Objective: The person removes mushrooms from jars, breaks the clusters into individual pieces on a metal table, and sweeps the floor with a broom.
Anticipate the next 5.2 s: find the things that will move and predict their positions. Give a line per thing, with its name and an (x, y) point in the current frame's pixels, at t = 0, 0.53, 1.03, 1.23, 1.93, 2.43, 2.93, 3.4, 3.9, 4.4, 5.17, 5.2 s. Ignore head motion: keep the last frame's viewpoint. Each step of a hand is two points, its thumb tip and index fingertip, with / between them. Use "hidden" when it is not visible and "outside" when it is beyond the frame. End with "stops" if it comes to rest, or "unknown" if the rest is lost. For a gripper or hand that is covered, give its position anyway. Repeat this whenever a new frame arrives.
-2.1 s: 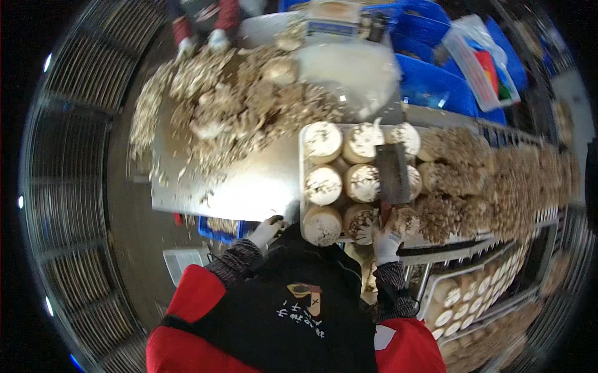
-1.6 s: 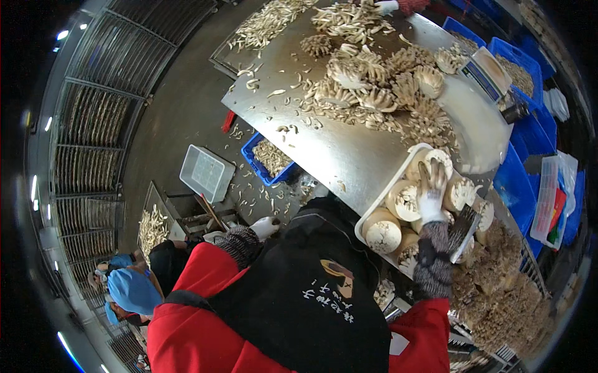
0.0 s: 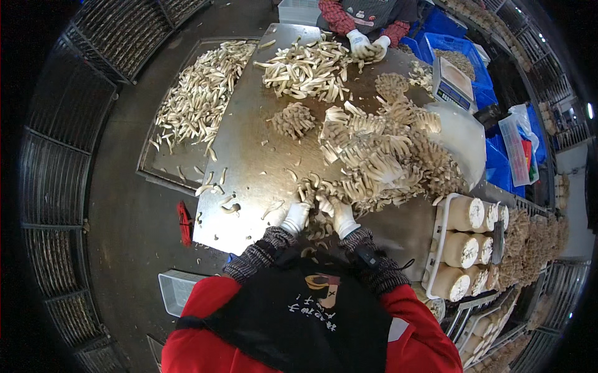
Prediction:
left hand: (313, 197)/(309, 187) (311, 174)/(310, 176) (354, 161)/(359, 152) (328, 169)/(331, 150) (351, 191)/(352, 185) (348, 184)/(348, 168) (363, 141)/(366, 124) (327, 171)/(325, 160) (344, 204)/(349, 184) (350, 204)/(351, 202) (353, 191)/(357, 180) (353, 192)/(357, 179)
right hand: (329, 195)/(321, 196) (345, 196)/(345, 192) (346, 211)/(349, 209) (330, 204)/(333, 197) (356, 197)/(354, 190) (348, 198)/(353, 191) (356, 198)/(364, 190) (343, 189)/(341, 184) (347, 197)/(344, 197) (340, 202)/(343, 195) (359, 188)/(360, 186) (361, 187)/(362, 185)

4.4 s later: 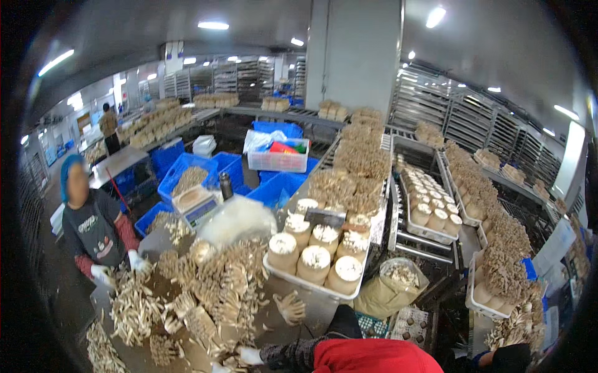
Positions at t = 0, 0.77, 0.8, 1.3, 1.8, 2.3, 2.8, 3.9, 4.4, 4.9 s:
left hand: (232, 354)/(235, 351) (226, 347)/(218, 340) (226, 347)/(217, 340) (196, 342)/(192, 337) (184, 334)/(180, 332) (228, 355)/(227, 352) outside (231, 363)/(219, 354) (228, 363)/(218, 356) (222, 362)/(221, 356)
right hand: (237, 358)/(233, 352) (225, 341)/(226, 338) (225, 339)/(225, 337) (235, 360)/(223, 342) (243, 359)/(232, 346) (222, 349)/(219, 352) (227, 367)/(222, 355) (225, 354)/(223, 351) (235, 349)/(231, 344) (231, 364)/(226, 358)

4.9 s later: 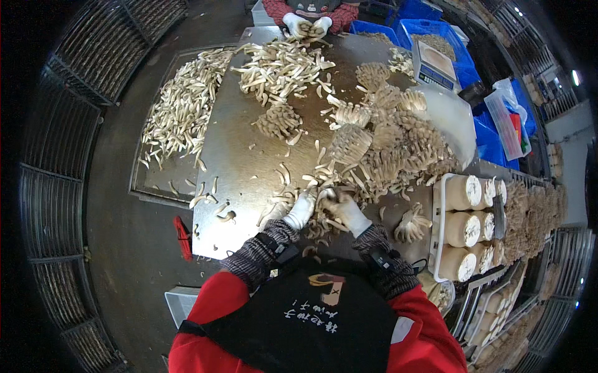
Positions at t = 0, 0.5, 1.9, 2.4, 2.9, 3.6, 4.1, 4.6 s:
pile of loose mushroom pieces: (318, 214) (318, 214) (310, 174) (303, 182) (305, 176) (299, 177) stops
left hand: (315, 188)/(319, 182) (315, 188)/(314, 182) (317, 190)/(317, 180) (310, 253)/(325, 250) (322, 205)/(328, 186) (201, 284)/(191, 282) (272, 259)/(267, 243) (345, 206)/(346, 194)
right hand: (323, 202)/(324, 192) (321, 196)/(317, 188) (375, 200)/(379, 192) (367, 201)/(383, 196) (360, 185)/(370, 180) (275, 280)/(271, 271) (355, 220)/(358, 211) (401, 227)/(409, 215)

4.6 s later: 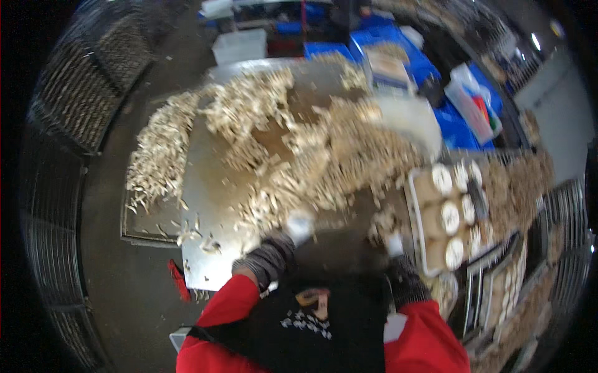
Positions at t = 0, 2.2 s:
small fan-shaped mushroom cluster: (385, 225) (286, 233)
left hand: (317, 225)/(317, 214) (286, 240)/(272, 212)
right hand: (379, 233)/(384, 220) (280, 229)/(277, 225)

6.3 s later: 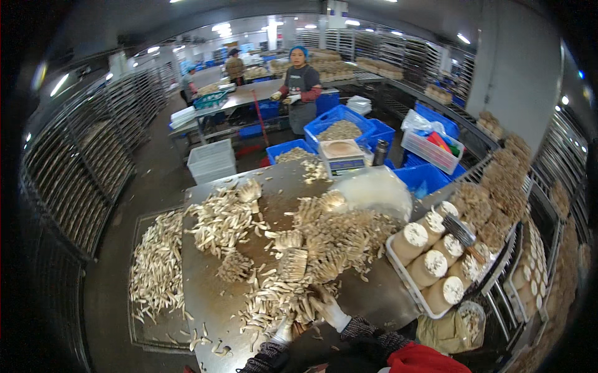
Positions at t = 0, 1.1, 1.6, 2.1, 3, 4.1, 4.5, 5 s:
left hand: (293, 313)/(300, 303) (300, 318)/(301, 309) (300, 313)/(296, 305) (300, 315)/(292, 303) (295, 314)/(288, 298) (288, 317)/(282, 315) outside/(268, 371) outside
right hand: (310, 300)/(308, 288) (302, 313)/(302, 306) (302, 310)/(300, 303) (307, 306)/(304, 298) (300, 303)/(298, 295) (290, 296)/(286, 299) (280, 335)/(279, 317) (234, 371)/(219, 354)

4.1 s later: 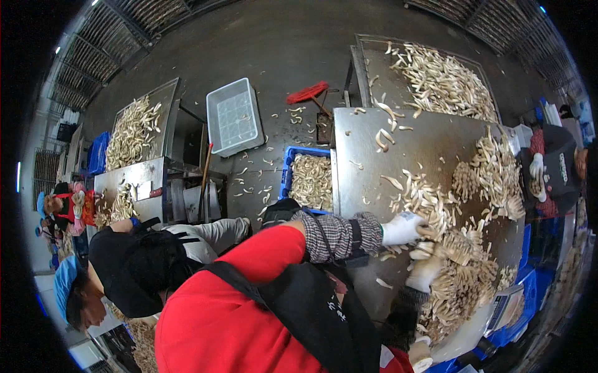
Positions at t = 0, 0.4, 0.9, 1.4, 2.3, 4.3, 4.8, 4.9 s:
left hand: (422, 238)/(424, 230) (346, 198)/(354, 185) (225, 172)/(226, 176) (210, 118)/(209, 123) (280, 12)/(277, 15) (519, 95)/(517, 96) (552, 181)/(551, 182) (557, 197)/(557, 199)
right hand: (436, 243)/(431, 235) (401, 219)/(417, 222) (351, 144)/(376, 135) (336, 104)/(350, 108) (342, 38)/(344, 44) (509, 144)/(506, 144) (501, 169)/(499, 170) (502, 176)/(499, 174)

